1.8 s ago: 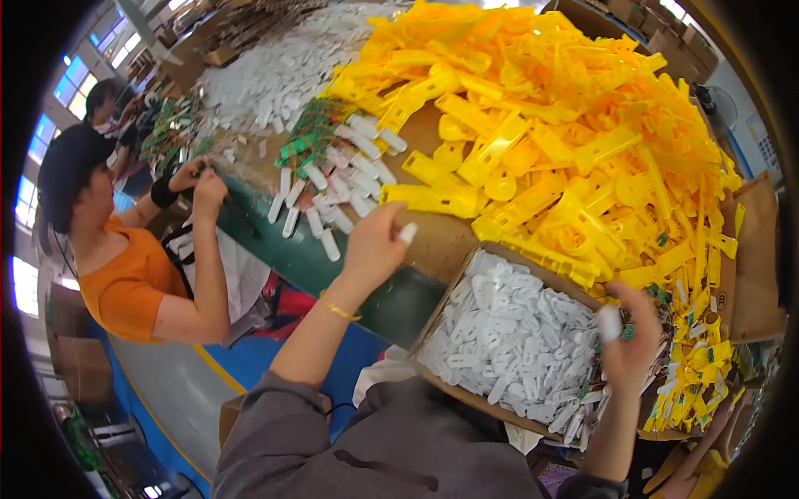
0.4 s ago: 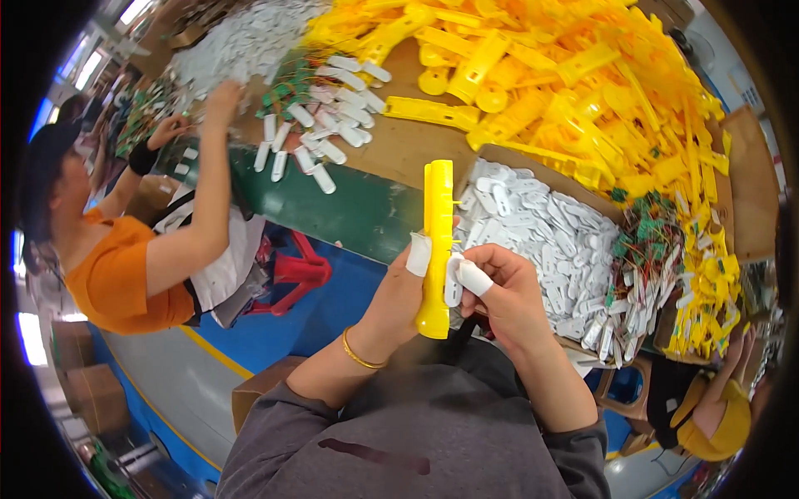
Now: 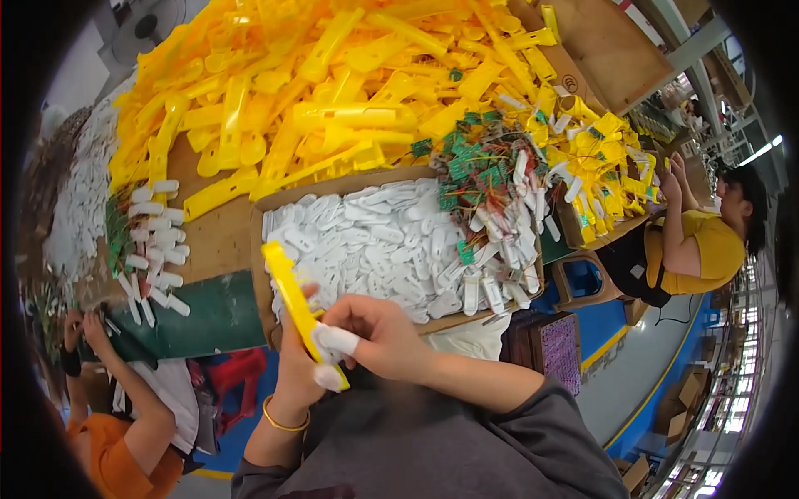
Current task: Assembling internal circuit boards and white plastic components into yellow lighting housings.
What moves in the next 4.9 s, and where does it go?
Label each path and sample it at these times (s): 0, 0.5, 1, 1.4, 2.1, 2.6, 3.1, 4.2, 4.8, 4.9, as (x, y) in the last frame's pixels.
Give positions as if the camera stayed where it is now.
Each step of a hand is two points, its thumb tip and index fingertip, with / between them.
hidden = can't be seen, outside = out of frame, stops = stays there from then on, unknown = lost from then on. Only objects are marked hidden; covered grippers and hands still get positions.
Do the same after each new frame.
yellow plastic housing: (301, 314) (294, 279) (273, 274) (275, 274) (325, 245) (347, 247) (352, 244) (572, 119) hidden hidden
yellow plastic housing: (221, 193) (221, 193) (221, 193) (221, 193) (221, 193) (221, 193) (221, 193) (221, 193) (212, 198) (187, 216)
white oval plastic piece: (325, 346) (314, 303) (305, 298) (299, 288) hidden hidden hidden hidden hidden hidden
green circuit board with wires: hidden (433, 188) (339, 280) (338, 277) (339, 285) (357, 285) (355, 288) (566, 135) hidden hidden
left hand: (337, 354)/(317, 293) (350, 309)/(322, 269) (333, 295)/(294, 264) (325, 291)/(299, 267) (302, 271)/(348, 259) (335, 274)/(360, 265) (350, 293)/(352, 251) (333, 271)/(326, 230) (214, 192)/(211, 185) (193, 209)/(184, 193)
right hand: (328, 337)/(327, 333) (453, 197)/(446, 191) (351, 287)/(333, 260) (365, 282)/(336, 257) (359, 292)/(351, 266) (383, 285)/(363, 270) (394, 252)/(399, 206) (580, 125)/(558, 114) (413, 260)/(405, 241) (394, 261)/(382, 245)

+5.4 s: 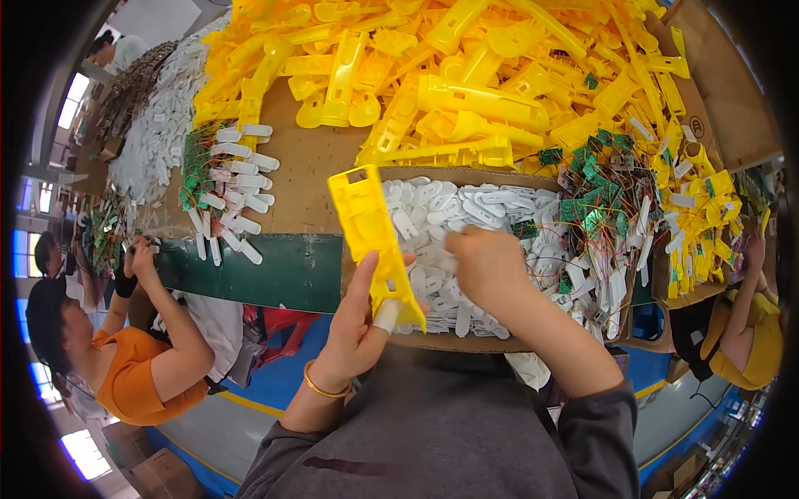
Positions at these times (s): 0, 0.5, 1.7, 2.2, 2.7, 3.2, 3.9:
yellow plastic housing: (375, 247) (469, 256) (418, 281) (438, 238) (445, 217) (415, 245) (389, 253)
white oval plastic piece: hidden (470, 293) (432, 315) (435, 303) (437, 289) (439, 275) (412, 276)
green circuit board with wires: (524, 230) (524, 230) (524, 230) (527, 233) (531, 237) (489, 275) (466, 289)
left hand: (386, 308)/(370, 246) (450, 301)/(464, 263) (458, 332)/(445, 297) (469, 298)/(445, 249) (470, 274)/(449, 238) (450, 291)/(441, 262) (438, 282)/(438, 257)
right hand: (466, 259)/(457, 251) (477, 294)/(475, 292) (511, 263)/(505, 245) (559, 247)/(552, 219) (528, 257)/(523, 225) (487, 293)/(479, 266) (476, 302)/(471, 273)

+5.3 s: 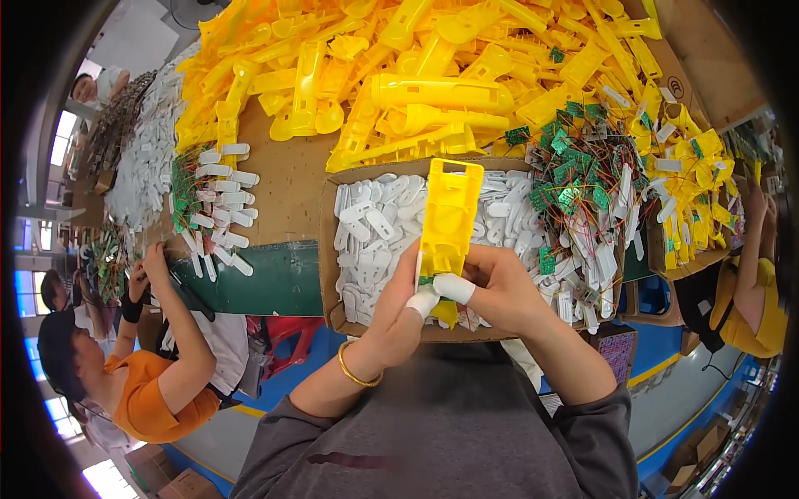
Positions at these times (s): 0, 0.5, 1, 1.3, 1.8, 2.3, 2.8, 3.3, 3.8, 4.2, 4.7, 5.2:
yellow plastic housing: (448, 237) (453, 195) (574, 152) (594, 148) (560, 175) (710, 161) (721, 180) hidden hidden hidden hidden hidden
yellow plastic housing: (443, 120) (443, 120) (443, 120) (443, 120) (443, 120) (443, 120) (454, 122) (292, 222) (429, 261) (430, 271) (422, 272) (353, 303)
white oval plastic piece: (418, 268) (428, 229) (548, 141) (567, 134) (527, 169) (703, 145) hidden hidden hidden hidden hidden hidden
white oval plastic piece: hidden hidden hidden hidden hidden hidden hidden hidden (443, 294) (448, 294) (453, 300) (383, 354)
green circuit board with wires: (428, 282) (449, 248) (541, 162) (561, 157) (524, 188) (698, 162) hidden hidden hidden hidden hidden hidden
left hand: (428, 289)/(437, 241) (435, 254)/(426, 196) (514, 283)/(518, 228) (462, 262)/(472, 232) (344, 269)/(333, 222) (409, 246)/(415, 220) (450, 122)/(443, 101) (308, 245)/(333, 209) (416, 267)/(438, 252) (420, 270)/(453, 263) (411, 270)/(451, 265) (414, 355)/(389, 284)
right hand: (445, 288)/(433, 258) (461, 232)/(446, 210) (582, 157)/(552, 129) (592, 152)/(568, 127) (547, 184)/(535, 163) (712, 167)/(695, 145) (516, 264)/(512, 240) (474, 253)/(457, 245) (450, 307)/(457, 300) (446, 306)/(453, 294) (457, 280)/(450, 289) (408, 314)/(406, 316)

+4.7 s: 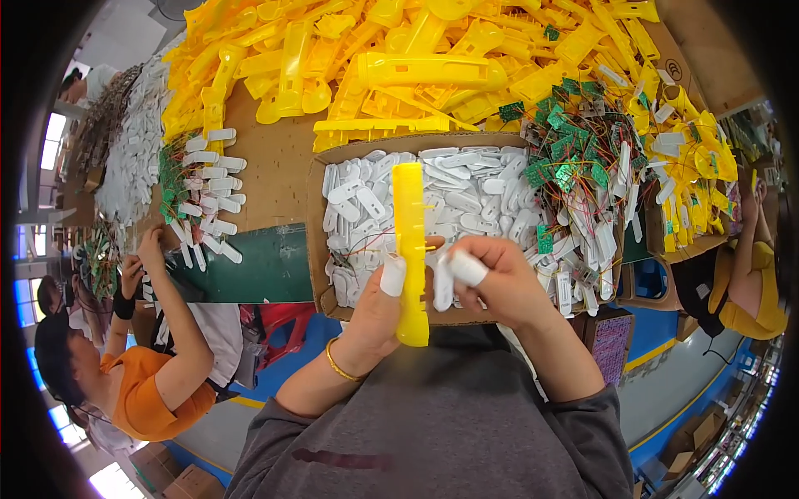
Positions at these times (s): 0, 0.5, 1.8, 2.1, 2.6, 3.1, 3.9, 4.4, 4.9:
yellow plastic housing: (409, 253) (336, 289) (360, 242) (363, 233) (409, 222) (418, 219) (470, 210) (476, 214) (690, 153)
white oval plastic piece: (443, 282) (373, 341) (390, 275) (384, 256) hidden hidden (433, 249) (436, 251) hidden
green circuit board with wires: hidden hidden (442, 256) (446, 261) (422, 264) (424, 262) (451, 262) (449, 259) (678, 163)
left hand: (398, 252)/(440, 245) (405, 341)/(376, 268) (427, 273)/(403, 237) (416, 255)/(399, 229) (386, 239)/(435, 223) (390, 243)/(430, 225) (444, 276)/(455, 222) (444, 266)/(443, 227) (392, 259)/(391, 200)
right hand: (447, 261)/(440, 270) (396, 298)/(395, 300) (458, 265)/(445, 238) (454, 274)/(448, 245) (441, 276)/(433, 252) (446, 271)/(432, 248) (457, 281)/(447, 254) (451, 260)/(443, 242) (669, 184)/(668, 165)

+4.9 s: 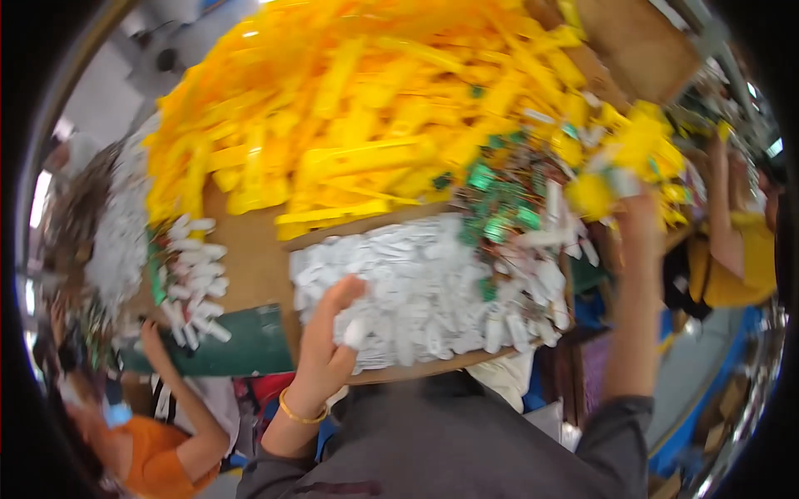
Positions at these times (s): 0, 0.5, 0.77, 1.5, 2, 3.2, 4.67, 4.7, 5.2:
yellow plastic housing: (621, 166) (638, 165) hidden hidden hidden hidden hidden hidden hidden
yellow plastic housing: (368, 156) (368, 156) (370, 152) (345, 300) (410, 313) (375, 326) (364, 304) (364, 304) (374, 298)
white oval plastic piece: hidden hidden hidden (373, 330) (375, 355) (384, 348) (353, 339) (353, 340) (362, 327)
green circuit board with wires: hidden hidden hidden hidden hidden hidden (376, 372) (389, 345) (381, 334)
green circuit board with wires: hidden hidden hidden hidden hidden hidden (437, 287) (409, 308) (437, 388)
left hand: (355, 330)/(345, 281) (313, 198)/(303, 179) (344, 160)/(349, 139) (328, 293)/(353, 280) (403, 323)/(407, 300) (419, 363)/(398, 306) (328, 308)/(380, 297) (330, 309)/(382, 297) (351, 313)/(387, 305)
right hand: (607, 201)/(603, 185) (660, 161)/(678, 160) (478, 266)/(460, 247) (378, 328)/(376, 323) (386, 357)/(391, 355) (463, 289)/(439, 275) (384, 405)/(381, 373) (387, 383)/(387, 353) (395, 340)/(387, 323)

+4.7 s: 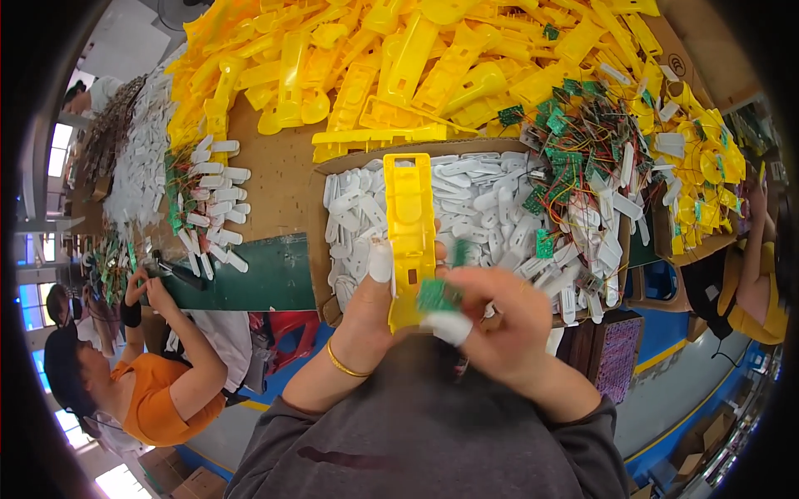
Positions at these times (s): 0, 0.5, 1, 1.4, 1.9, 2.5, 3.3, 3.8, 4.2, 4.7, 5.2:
yellow plastic housing: (411, 241) (421, 236) (440, 227) (476, 224) (572, 163) (716, 174) hidden hidden hidden hidden hidden
yellow plastic housing: (378, 137) (378, 137) (378, 137) (378, 137) (378, 137) (378, 137) (378, 132) (338, 150) (381, 251) (404, 264) (395, 281)
white oval plastic piece: (392, 282) (405, 268) (417, 254) (440, 264) (524, 202) hidden hidden hidden hidden hidden hidden
white oval plastic piece: hidden hidden hidden hidden hidden hidden hidden hidden (427, 285) (425, 294) (405, 318)
green circuit board with wires: (438, 296) (426, 279) (436, 267) (451, 275) (537, 220) hidden hidden hidden hidden hidden hidden
green circuit board with wires: (461, 253) (472, 350) (472, 350) (472, 350) (472, 350) (472, 350) hidden hidden hidden hidden hidden
green circuit board with wires: hidden hidden hidden hidden (441, 264) (432, 254) (445, 217) (453, 194) stops
left hand: (371, 242)/(433, 236) (394, 250)/(436, 245) (430, 268)/(434, 222) (446, 283)/(448, 228) (453, 283)/(444, 209) (400, 283)/(424, 264) (394, 141)/(389, 120) (305, 177)/(332, 135) (369, 266)/(403, 241) (386, 247)/(432, 247) (423, 313)/(421, 251)
right hand: (427, 341)/(435, 307) (440, 289)/(436, 268) (448, 285)/(448, 260) (458, 280)/(448, 250) (567, 213)/(560, 174) (714, 211)/(726, 194) (541, 223)/(557, 210) (474, 249)/(453, 240) (436, 287)/(427, 275) (430, 289)/(424, 287) (420, 288)/(425, 284)

